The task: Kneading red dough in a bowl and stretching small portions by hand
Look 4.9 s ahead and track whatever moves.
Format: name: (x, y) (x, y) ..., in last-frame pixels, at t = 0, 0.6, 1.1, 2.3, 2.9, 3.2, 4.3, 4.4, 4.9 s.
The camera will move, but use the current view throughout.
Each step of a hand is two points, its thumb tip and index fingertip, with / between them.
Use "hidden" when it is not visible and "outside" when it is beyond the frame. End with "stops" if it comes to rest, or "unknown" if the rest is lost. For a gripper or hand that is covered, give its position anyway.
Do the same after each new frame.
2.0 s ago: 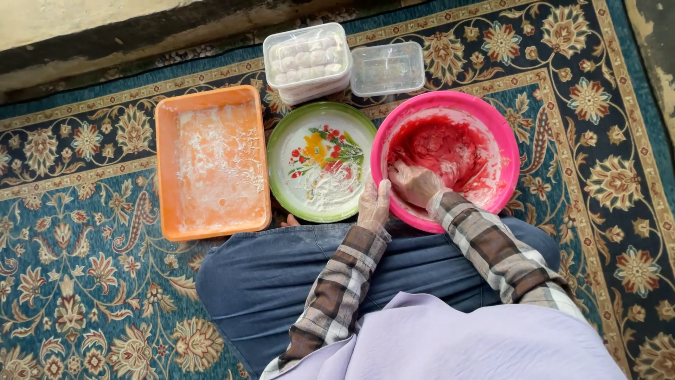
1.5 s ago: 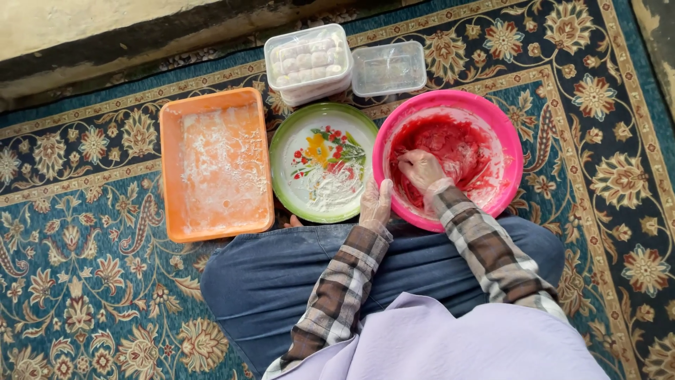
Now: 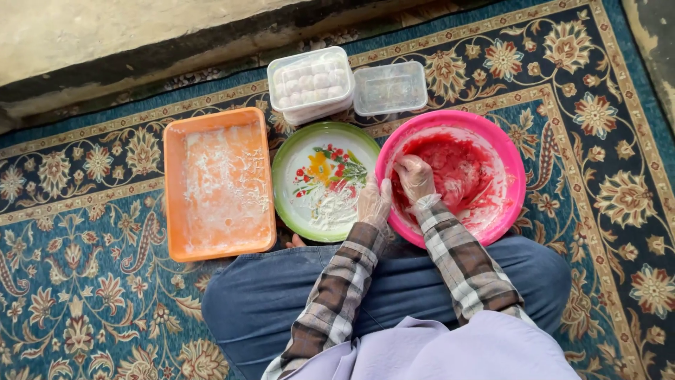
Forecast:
left hand: (387, 180)/(381, 174) (388, 181)/(381, 177) (389, 181)/(381, 175) (388, 181)/(381, 175) (386, 182)/(380, 177) (385, 182)/(380, 177) (386, 190)/(379, 181) (386, 188)/(377, 179) (462, 251)/(439, 206)
right hand: (394, 164)/(395, 163) (391, 167)/(396, 160) (400, 162)/(402, 164) (395, 165)/(399, 162) (425, 216)/(412, 187) (421, 222)/(397, 217) (423, 163)/(428, 162) (416, 173)/(417, 159) (487, 158)/(456, 142)

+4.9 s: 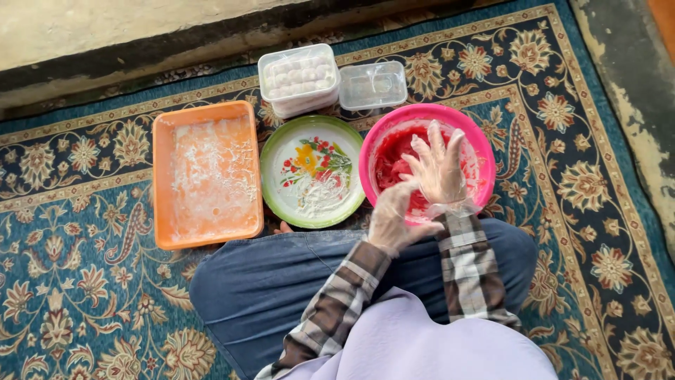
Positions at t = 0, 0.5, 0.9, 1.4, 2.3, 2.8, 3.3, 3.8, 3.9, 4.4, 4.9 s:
left hand: (440, 222)/(418, 181) (429, 247)/(430, 246) (416, 256)/(411, 255) (379, 175)/(351, 160) (371, 179)/(355, 159) (372, 178)/(356, 164) (372, 178)/(358, 162) (372, 177)/(352, 170) stops
right hand: (458, 133)/(432, 125) (478, 179)/(437, 162) (469, 179)/(426, 162) (424, 164)/(451, 155) (402, 158)/(413, 170) (412, 148)/(422, 151) (397, 137)/(402, 141) (393, 144)/(396, 149) (392, 149)/(395, 155) (393, 184)/(394, 186) (391, 151)/(396, 150)

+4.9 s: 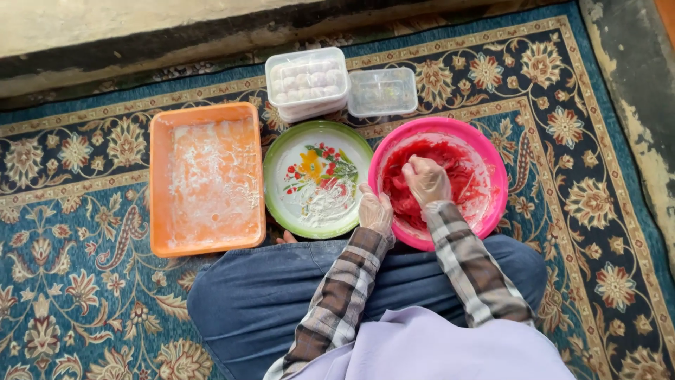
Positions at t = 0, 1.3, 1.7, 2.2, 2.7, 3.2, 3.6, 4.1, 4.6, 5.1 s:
right hand: (403, 165)/(408, 164) (392, 171)/(390, 171) (403, 154)/(401, 155) (389, 203)/(383, 170) (390, 181)/(390, 175) (401, 165)/(398, 161) (397, 209)/(395, 189) (451, 170)/(458, 166) (412, 156)/(428, 168) (402, 192)/(415, 188)

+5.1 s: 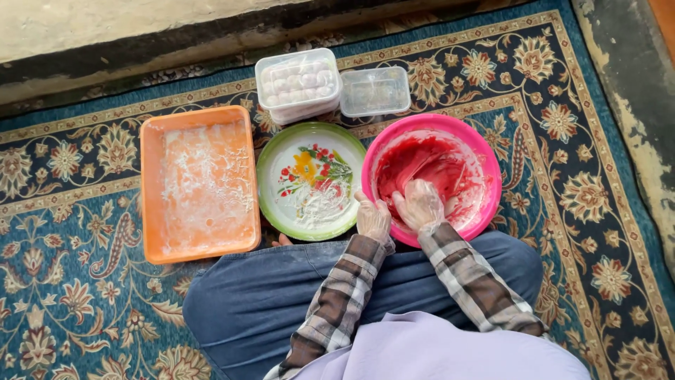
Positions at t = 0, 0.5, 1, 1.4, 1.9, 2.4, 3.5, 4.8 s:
left hand: (379, 201)/(356, 193) (378, 205)/(361, 198) (383, 187)/(365, 187) (374, 188)/(363, 188) (380, 205)/(362, 203) (380, 206)/(363, 204) (374, 194)/(361, 195) (378, 200)/(367, 202)
right hand: (396, 194)/(409, 190) (401, 211)/(405, 194) (411, 175)/(414, 166) (378, 174)/(380, 165) (375, 183)/(377, 171) (381, 177)/(380, 170) (381, 171)/(382, 171) (379, 171)/(379, 168)

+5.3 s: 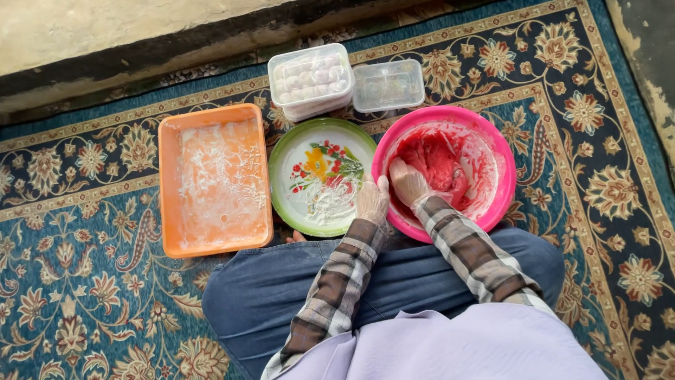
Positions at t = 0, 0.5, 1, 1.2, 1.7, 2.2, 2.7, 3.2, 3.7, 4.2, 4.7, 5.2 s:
red dough: (432, 169) (431, 169) (427, 169) (426, 176) (429, 173) (430, 174) (425, 177) stops
left hand: (383, 177)/(374, 177) (381, 178)/(372, 174) (381, 181)/(370, 180) (382, 181)/(368, 181) (382, 182)/(368, 184) (384, 185)/(369, 185) (386, 190)/(367, 190) (476, 260)/(452, 222) (471, 295)/(461, 292) (437, 295)/(433, 292) (451, 305)/(454, 290) (446, 299)/(439, 278)
right hand: (394, 175)/(393, 166) (402, 159)/(397, 155) (407, 200)/(404, 178) (447, 157)/(457, 163) (402, 177)/(437, 159) (395, 180)/(407, 173) (399, 173)/(412, 170) (471, 159)/(443, 150) (537, 234)/(496, 191) (531, 267)/(486, 219) (420, 210)/(436, 183) (380, 228)/(417, 187)

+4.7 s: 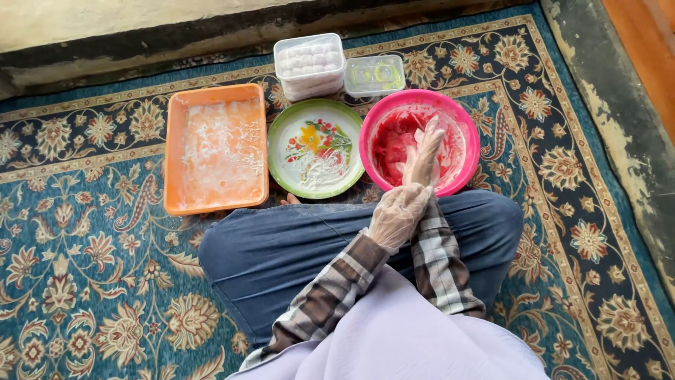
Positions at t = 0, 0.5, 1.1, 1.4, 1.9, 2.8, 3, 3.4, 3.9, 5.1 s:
red dough: (404, 147) (404, 147) (404, 147) (406, 146) (406, 144) (404, 133) (406, 143) (405, 142) (404, 138) (401, 145)
left hand: (425, 204)/(428, 189) (422, 203)/(416, 184) (378, 173)/(358, 167) (381, 170)/(358, 161) (379, 158)/(360, 149) (367, 143)/(360, 136) (367, 145)/(359, 138) (367, 147)/(361, 140) (365, 145)/(358, 139) (382, 178)/(371, 169)
right hand: (402, 158)/(415, 132) (368, 146)/(399, 113) (407, 175)/(409, 132) (395, 183)/(377, 153) (382, 140)/(395, 140) (446, 118)/(425, 123) (404, 151)/(404, 138) (373, 151)/(377, 132) (370, 164)/(368, 151) (431, 126)/(426, 123)

